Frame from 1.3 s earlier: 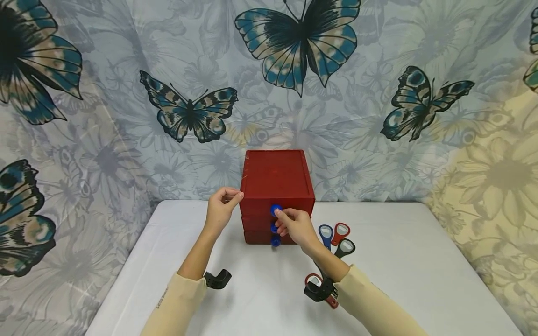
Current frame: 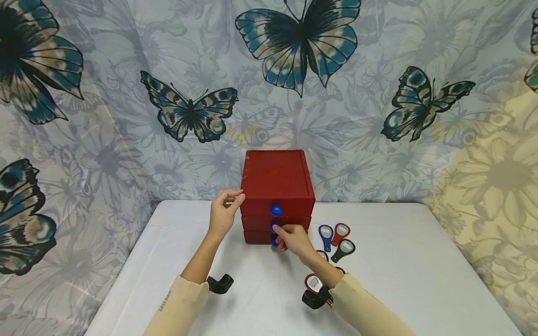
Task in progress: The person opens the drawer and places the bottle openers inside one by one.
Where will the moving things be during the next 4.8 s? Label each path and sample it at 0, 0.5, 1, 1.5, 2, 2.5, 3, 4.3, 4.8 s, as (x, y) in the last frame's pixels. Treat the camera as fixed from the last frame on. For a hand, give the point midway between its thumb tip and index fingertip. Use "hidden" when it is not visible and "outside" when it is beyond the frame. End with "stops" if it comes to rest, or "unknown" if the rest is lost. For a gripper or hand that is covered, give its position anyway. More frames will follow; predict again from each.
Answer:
red drawer with blue knob: (276, 224) (276, 224) (276, 226) (277, 245) (279, 265) stops
right hand: (282, 234) (282, 233) (282, 236) (284, 260) (285, 283) (282, 286) (284, 287) (349, 288) (354, 292)

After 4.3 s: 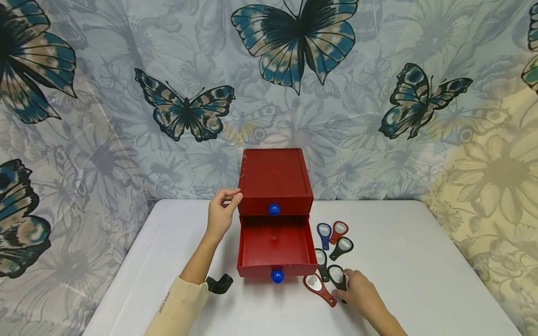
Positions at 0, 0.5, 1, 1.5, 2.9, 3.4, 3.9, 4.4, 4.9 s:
black bottle opener: (339, 280) (340, 278) (340, 277) (340, 277) (331, 235) (303, 230) (274, 236) (261, 241) (256, 246)
right hand: (347, 286) (352, 290) (352, 288) (352, 289) (345, 243) (316, 237) (286, 243) (270, 249) (265, 254)

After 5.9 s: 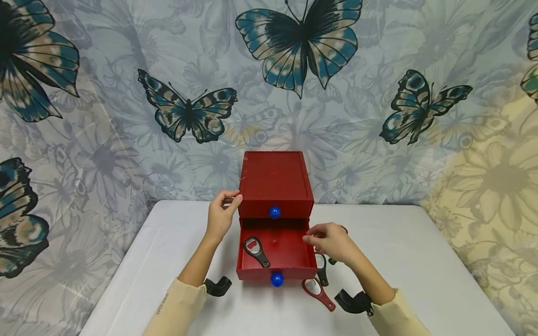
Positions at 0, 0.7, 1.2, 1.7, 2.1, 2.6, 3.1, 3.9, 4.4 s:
black bottle opener: (333, 260) (333, 260) (338, 252) (340, 251) (345, 251) (350, 252) (351, 252) (347, 252) (349, 247)
right hand: (312, 240) (340, 238) (348, 251) (348, 256) (354, 258) (362, 262) (362, 264) (358, 263) (360, 255)

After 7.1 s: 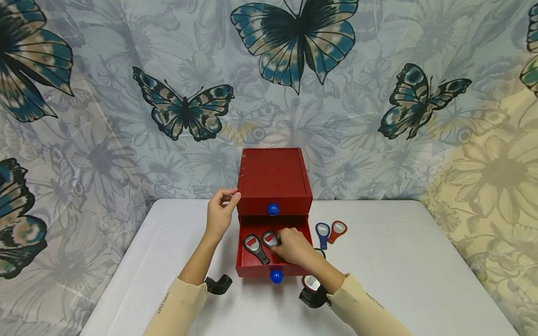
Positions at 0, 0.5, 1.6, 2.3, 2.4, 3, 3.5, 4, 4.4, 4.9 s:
right hand: (280, 249) (288, 242) (342, 217) (348, 233) (348, 233) (347, 234) (354, 238) (354, 240) (352, 241) (349, 232)

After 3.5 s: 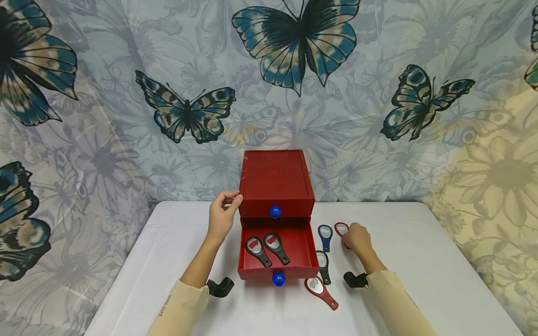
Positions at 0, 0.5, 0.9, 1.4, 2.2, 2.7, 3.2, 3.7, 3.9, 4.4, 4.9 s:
red bottle opener: (343, 231) (344, 232) (345, 233) (340, 227) (335, 226) (323, 231) (307, 235) (298, 231) (295, 233) (289, 233) (287, 238)
right hand: (357, 240) (357, 242) (355, 244) (351, 234) (347, 233) (335, 240) (322, 244) (311, 240) (308, 242) (303, 244) (297, 247)

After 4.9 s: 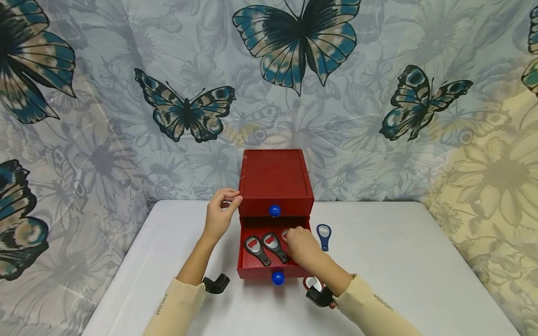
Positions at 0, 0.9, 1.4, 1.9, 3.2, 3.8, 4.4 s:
red drawer with blue knob: (277, 270) (277, 270) (277, 270) (277, 270) (274, 227) stops
right hand: (297, 246) (300, 268) (294, 295) (282, 285) (280, 239) (280, 233) (285, 241)

